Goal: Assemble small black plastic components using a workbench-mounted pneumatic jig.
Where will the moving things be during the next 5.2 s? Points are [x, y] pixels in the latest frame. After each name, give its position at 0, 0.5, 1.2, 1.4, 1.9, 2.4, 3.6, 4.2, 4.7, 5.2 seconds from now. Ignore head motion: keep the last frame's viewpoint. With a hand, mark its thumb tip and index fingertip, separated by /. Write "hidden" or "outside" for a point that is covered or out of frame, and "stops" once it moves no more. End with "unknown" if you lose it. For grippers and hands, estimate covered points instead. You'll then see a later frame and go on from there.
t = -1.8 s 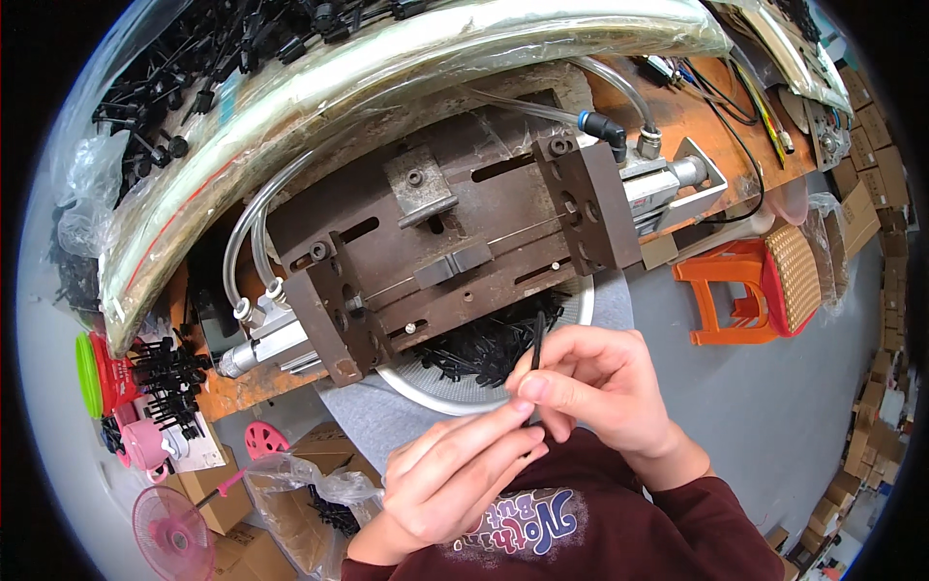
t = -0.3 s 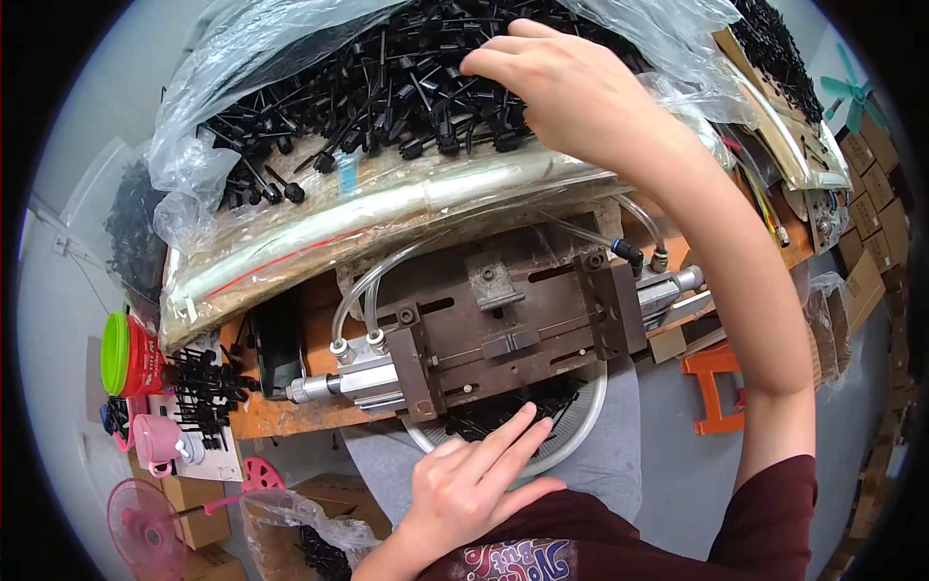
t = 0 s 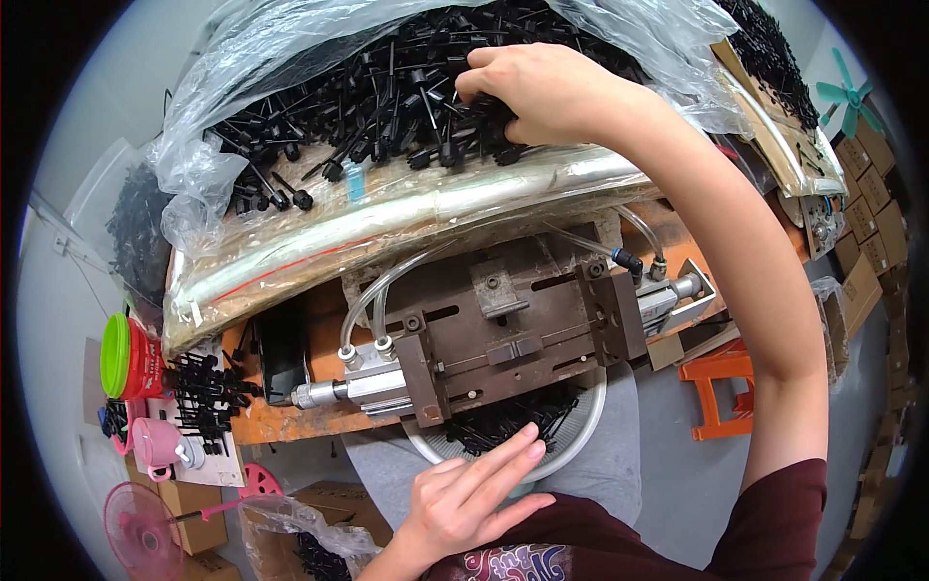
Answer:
bunch of black plastic wands: [504, 116] [555, 67] [616, 25] [628, 158] [605, 393] [643, 368] [624, 391] [635, 385] [639, 396] [632, 399]
black plastic applicator wand: hidden hidden hidden hidden hidden [533, 434] [512, 343] hidden hidden hidden
black plastic applicator wand: hidden hidden hidden hidden hidden hidden hidden [534, 391] [513, 344] [520, 361]
left hand: [545, 493]/[535, 445] [541, 498]/[536, 456] [551, 484]/[547, 447] [528, 468]/[458, 381] [542, 527]/[480, 431] [545, 505]/[529, 471] [526, 416]/[526, 390] [547, 458]/[546, 425] [529, 415]/[529, 389] [562, 470]/[575, 436]
right hand: [523, 113]/[471, 91] [510, 77]/[524, 53] [619, 8]/[606, 11] [624, 147]/[598, 156] [596, 400]/[597, 382] [646, 374]/[647, 356] [603, 425]/[607, 406] [606, 414]/[616, 401] [616, 417]/[642, 401] [621, 402]/[622, 389]

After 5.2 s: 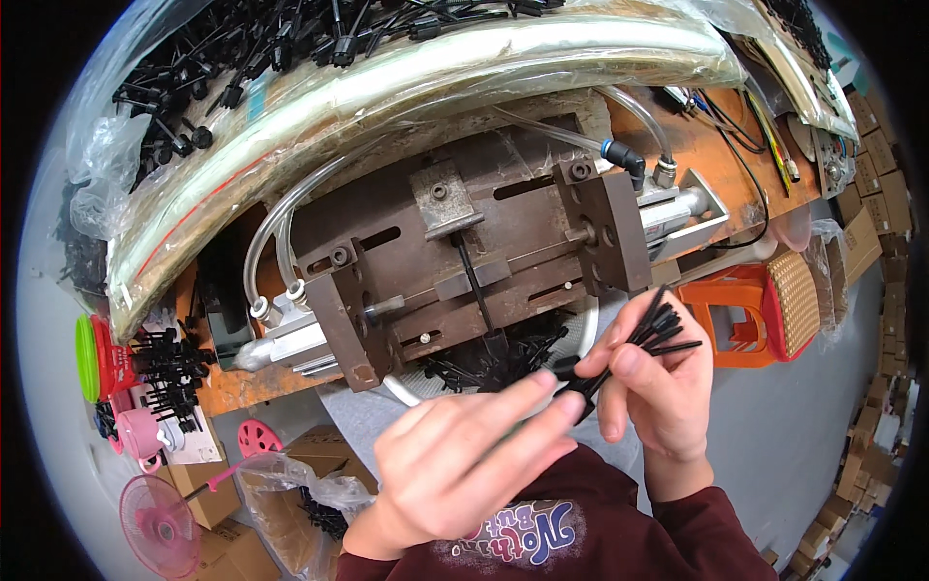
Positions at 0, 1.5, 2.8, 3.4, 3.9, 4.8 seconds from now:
bunch of black plastic wands: [631, 350] [595, 352] [603, 361] hidden hidden hidden
black plastic applicator wand: hidden [459, 442] [476, 293] hidden hidden hidden
black plastic applicator wand: hidden hidden hidden [620, 339] [608, 351] [477, 281]
black plastic applicator wand: hidden hidden [528, 511] [528, 511] [525, 418] [529, 430]
left hand: [542, 436]/[554, 400] [553, 470]/[537, 402] [537, 428]/[551, 392] [495, 377]/[496, 354] [493, 370]/[488, 344] [495, 377]/[487, 351]
right hand: [617, 354]/[619, 334] [565, 403]/[548, 375] [594, 360]/[587, 338] [610, 351]/[602, 315] [605, 359]/[603, 340] [582, 361]/[576, 333]

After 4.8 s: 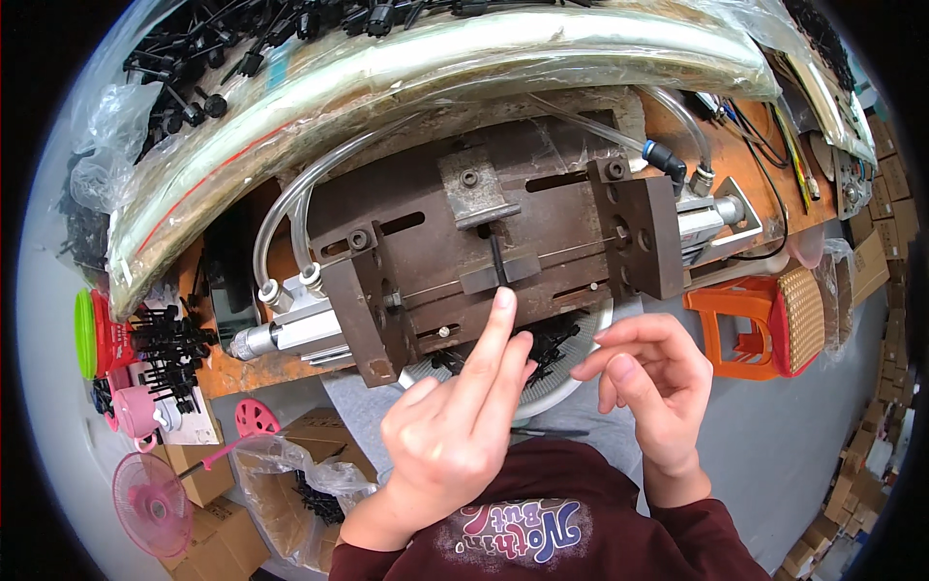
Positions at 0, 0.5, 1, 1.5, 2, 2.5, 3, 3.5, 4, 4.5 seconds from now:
black plastic applicator wand: [546, 433] [554, 409] [580, 423] [591, 431] [590, 431] [583, 432] [576, 432] [571, 391] [502, 267] [496, 259]
left hand: [513, 375]/[508, 349] [521, 367]/[514, 335] [558, 483]/[559, 460] [554, 506]/[558, 488] [546, 504]/[559, 482] [532, 503]/[554, 480] [545, 502]/[551, 483] [546, 478]/[546, 456] [520, 364]/[516, 340] [517, 360]/[512, 338]
right hand: [606, 365]/[601, 335] [561, 426]/[570, 382] [615, 365]/[594, 371] [632, 369]/[590, 387] [637, 375]/[593, 389] [618, 388]/[580, 398] [603, 393]/[568, 407] [568, 409]/[550, 411] [566, 397]/[557, 382] [545, 418]/[536, 405]

